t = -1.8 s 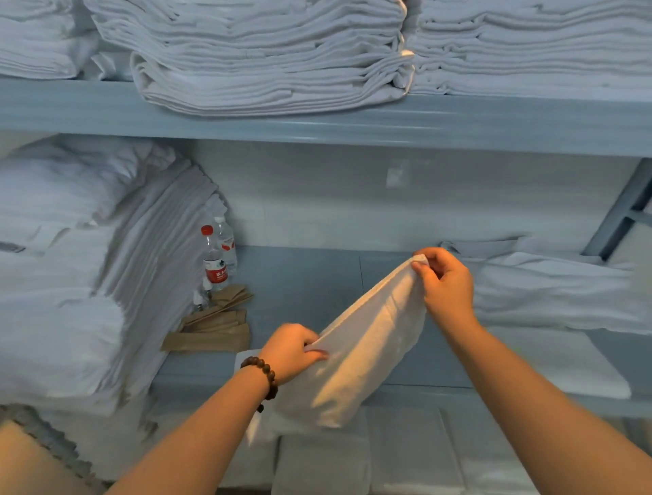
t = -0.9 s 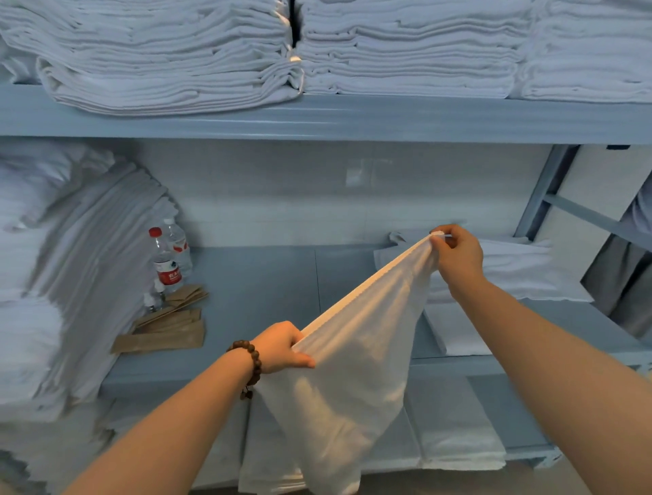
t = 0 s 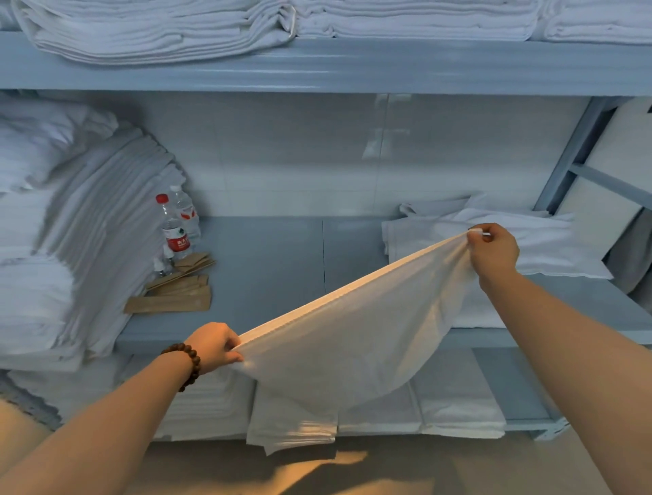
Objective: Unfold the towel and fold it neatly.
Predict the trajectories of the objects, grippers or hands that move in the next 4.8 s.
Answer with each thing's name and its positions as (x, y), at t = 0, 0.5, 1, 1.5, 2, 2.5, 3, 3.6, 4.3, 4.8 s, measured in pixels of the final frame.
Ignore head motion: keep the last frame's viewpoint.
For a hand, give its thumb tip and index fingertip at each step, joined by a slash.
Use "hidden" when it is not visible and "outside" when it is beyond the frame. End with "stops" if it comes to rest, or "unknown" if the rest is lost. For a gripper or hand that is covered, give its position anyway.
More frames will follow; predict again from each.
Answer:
white towel with small label: (357, 337) (334, 327) (339, 329) (325, 307) (332, 335) (328, 352) (317, 337) (294, 326) (281, 335) (268, 327)
left hand: (243, 356)/(226, 360) (218, 280)/(218, 291) (212, 260)/(215, 264) (213, 251)/(216, 252) (299, 271)/(304, 271) (326, 267)/(328, 279) (308, 267)/(313, 261) (252, 256)/(262, 251) (221, 273)/(229, 265) (210, 257)/(218, 251)
right hand: (474, 235)/(468, 233) (475, 254)/(474, 257) (469, 263)/(467, 267) (454, 255)/(454, 260) (366, 274)/(368, 278) (326, 280)/(321, 275) (371, 286)/(362, 269) (361, 303)/(363, 300) (352, 271)/(354, 268) (339, 254)/(336, 249)

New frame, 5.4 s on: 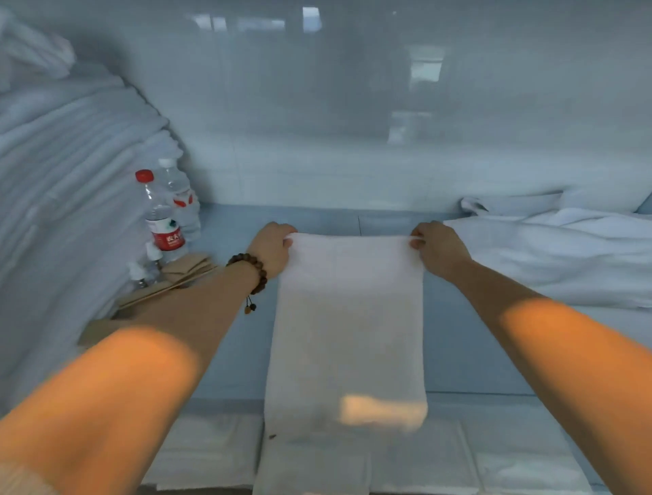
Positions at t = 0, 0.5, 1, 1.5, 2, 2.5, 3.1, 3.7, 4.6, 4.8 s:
white towel with small label: (348, 332) (348, 329) (348, 341) (345, 335) (344, 307) (341, 301) (334, 312) (326, 318) (329, 318) (339, 318)
left hand: (285, 239)/(293, 230) (298, 259)/(304, 252) (338, 303)/(335, 284) (338, 342)/(332, 312) (337, 291)/(330, 270) (352, 344)/(343, 316) (318, 333)/(309, 303) (316, 325)/(300, 295) (308, 330)/(297, 298) (324, 325)/(309, 297)
right hand: (416, 239)/(413, 237) (390, 255)/(390, 253) (369, 293)/(369, 271) (353, 341)/(361, 312) (348, 290)/(353, 269) (359, 342)/(356, 316) (340, 339)/(335, 325) (350, 280)/(344, 261) (357, 284)/(349, 266) (393, 273)/(391, 258)

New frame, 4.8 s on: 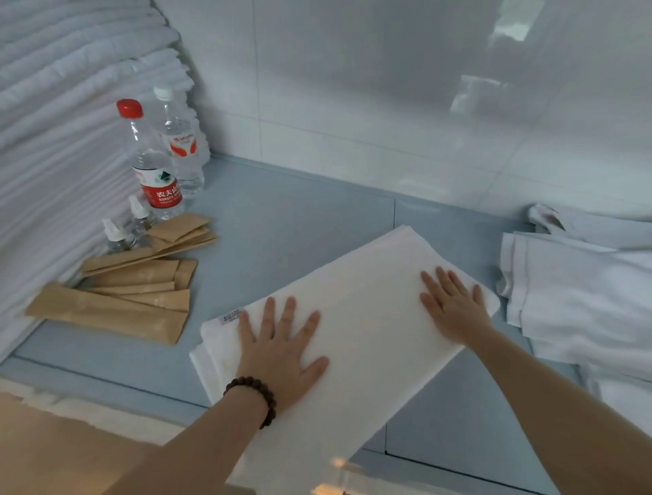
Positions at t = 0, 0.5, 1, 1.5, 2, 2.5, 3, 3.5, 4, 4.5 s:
white towel with small label: (346, 337) (365, 331) (356, 337) (356, 339) (355, 341) (346, 341) (336, 354) (340, 358) (364, 337) (373, 341)
left hand: (325, 352)/(314, 306) (250, 327)/(247, 304) (239, 327)/(235, 306) (231, 328)/(235, 309) (227, 315)/(246, 294) (212, 343)/(228, 316) (206, 353)/(232, 335) (211, 368)/(229, 356) (264, 385)/(275, 366) (286, 414)/(306, 370)
right hand: (426, 293)/(427, 271) (307, 346)/(310, 311) (304, 351)/(308, 317) (304, 351)/(308, 317) (305, 352)/(309, 318) (212, 387)/(254, 338) (241, 425)/(261, 376) (232, 395)/(272, 363) (302, 399)/(320, 355) (318, 448)/(315, 390)

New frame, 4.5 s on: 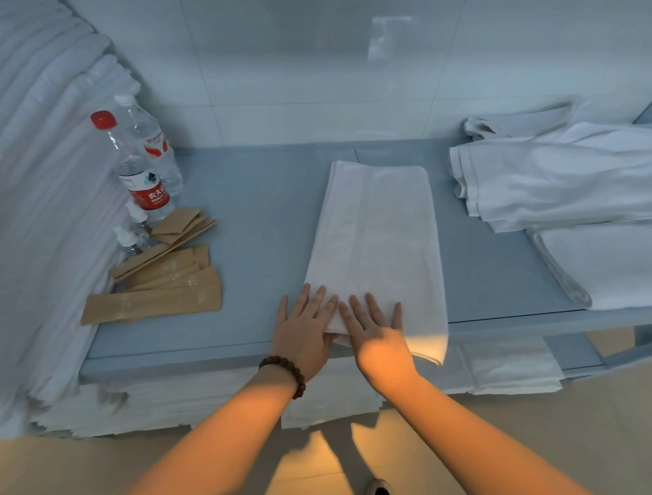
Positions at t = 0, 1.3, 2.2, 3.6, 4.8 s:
white towel with small label: (377, 250) (357, 266) (353, 265) (380, 244) (436, 401)
left hand: (330, 325)/(333, 290) (341, 291)/(331, 265) (352, 293)/(328, 262) (348, 355)/(361, 305) (370, 425)/(351, 395)
right hand: (361, 337)/(345, 300) (352, 306)/(343, 283) (375, 261)/(367, 237) (450, 326)/(406, 296) (572, 408)/(554, 388)

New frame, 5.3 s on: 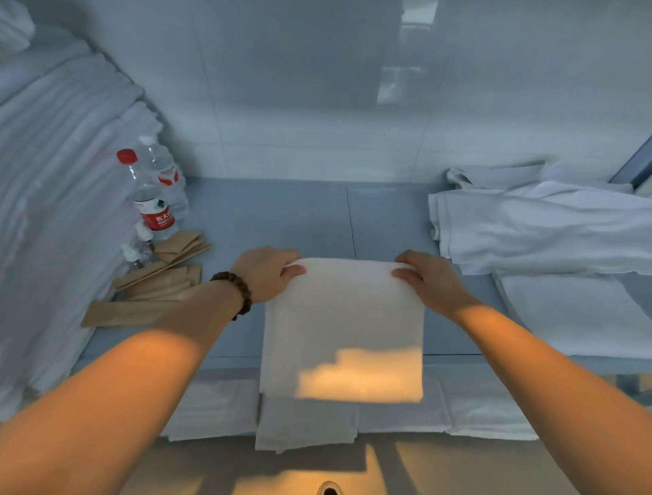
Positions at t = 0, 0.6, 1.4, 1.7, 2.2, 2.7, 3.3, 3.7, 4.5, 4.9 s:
white towel with small label: (344, 329) (341, 335) (327, 307) (327, 302) (311, 300) (310, 305) (317, 306) (321, 303) (393, 307) (407, 299)
left hand: (301, 263)/(291, 268) (298, 271)/(296, 269) (325, 288)/(323, 267) (325, 305)/(323, 278) (310, 318)/(306, 291) (297, 297)/(288, 276) (288, 287)/(279, 266) (313, 307)/(299, 280) (388, 312)/(371, 283) (405, 303)/(384, 275)
right hand: (395, 268)/(397, 270) (378, 279)/(379, 279) (334, 287)/(333, 267) (339, 308)/(340, 286) (324, 315)/(330, 286) (326, 292)/(331, 272) (339, 278)/(352, 260) (321, 303)/(329, 276) (398, 307)/(407, 280) (415, 296)/(419, 271)

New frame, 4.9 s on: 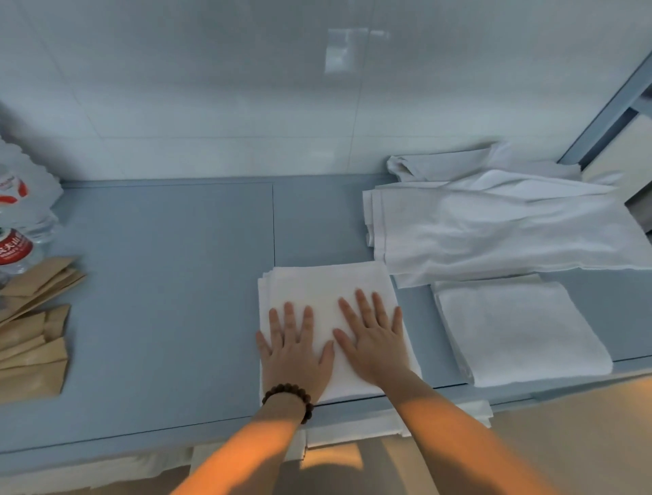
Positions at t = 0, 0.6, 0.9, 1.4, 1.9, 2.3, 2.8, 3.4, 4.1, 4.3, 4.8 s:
white towel with small label: (333, 329) (325, 333) (325, 333) (325, 333) (325, 333) (325, 333) (325, 333) (325, 333) (345, 343) (345, 350) (340, 362)
folded white towel: (520, 330) (520, 330) (493, 329) (487, 331) (470, 306) (374, 300) (337, 331) (342, 331) (343, 338) (342, 344) (337, 354)
left hand: (327, 339)/(304, 304) (457, 322)/(433, 297) (479, 324)/(458, 296) (480, 324)/(462, 295) (458, 296)/(450, 270) (339, 300)/(333, 269) (294, 321)/(289, 295) (325, 309)/(320, 279) (307, 322)/(305, 297) (306, 329)/(303, 303) (292, 343)/(294, 318)
right hand: (339, 328)/(346, 295) (495, 305)/(490, 275) (554, 320)/(549, 294) (552, 322)/(544, 299) (545, 298)/(535, 280) (444, 287)/(435, 267) (392, 313)/(387, 296) (337, 311)/(335, 281) (383, 314)/(384, 286) (382, 320)/(383, 290) (374, 331)/(374, 299)

